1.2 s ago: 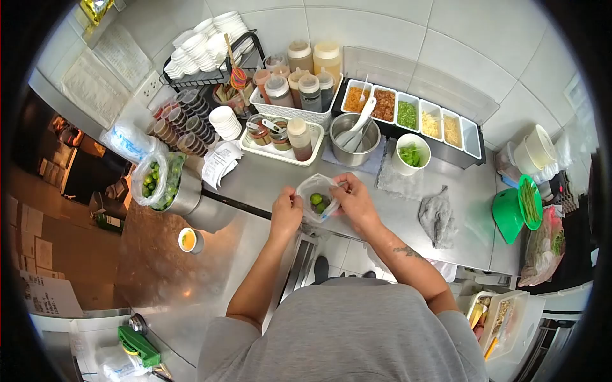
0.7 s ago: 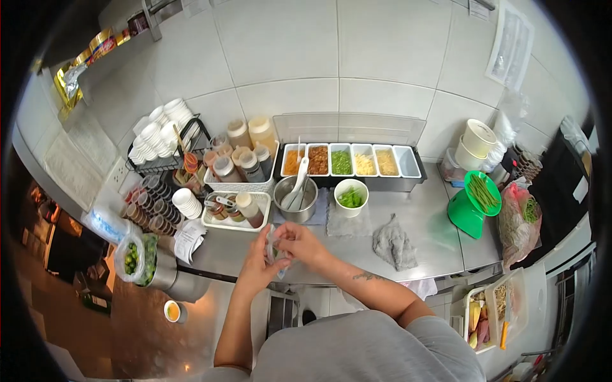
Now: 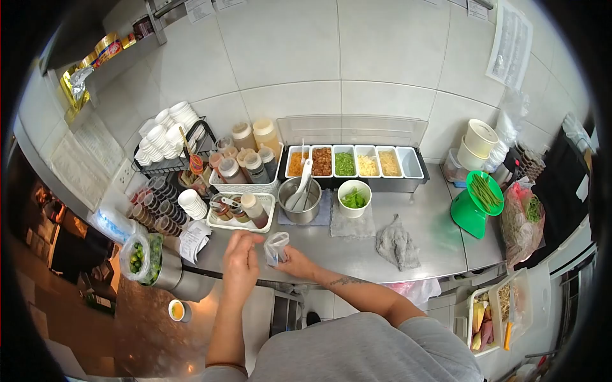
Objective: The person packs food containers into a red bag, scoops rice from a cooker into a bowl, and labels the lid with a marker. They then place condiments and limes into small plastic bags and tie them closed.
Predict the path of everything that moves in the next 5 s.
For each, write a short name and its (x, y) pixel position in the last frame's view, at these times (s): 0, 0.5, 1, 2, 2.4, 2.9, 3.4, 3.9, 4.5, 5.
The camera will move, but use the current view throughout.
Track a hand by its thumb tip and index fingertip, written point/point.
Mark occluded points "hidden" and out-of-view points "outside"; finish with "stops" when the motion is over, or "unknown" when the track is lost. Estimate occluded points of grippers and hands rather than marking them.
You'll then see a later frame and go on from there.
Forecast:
small clear plastic bag of limes: (276, 249) (276, 251) (270, 246) (281, 246) (281, 243) (282, 233) (276, 250) (278, 247) (274, 283) (282, 270)
left hand: (256, 250)/(261, 241) (263, 252)/(256, 248) (267, 263)/(271, 252) (180, 169)/(181, 172) (255, 223)/(263, 214) (277, 231)/(280, 219) (273, 255)/(273, 258) (294, 273)/(296, 277) (267, 259)/(264, 262) (280, 248)/(280, 251)
right hand: (272, 267)/(271, 254) (268, 268)/(265, 252) (266, 267)/(265, 256) (277, 271)/(276, 236) (283, 275)/(281, 241) (269, 258)/(266, 247) (270, 254)/(271, 241) (281, 260)/(281, 262) (277, 265)/(272, 262) (287, 254)/(281, 246)

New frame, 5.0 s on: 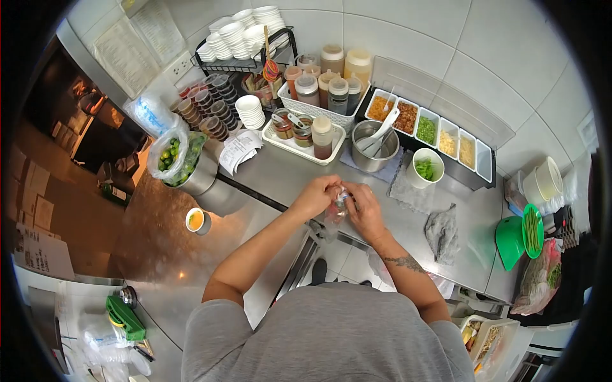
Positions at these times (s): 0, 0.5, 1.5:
left hand: (339, 189)/(338, 192) (336, 195)/(334, 190) (347, 199)/(344, 191)

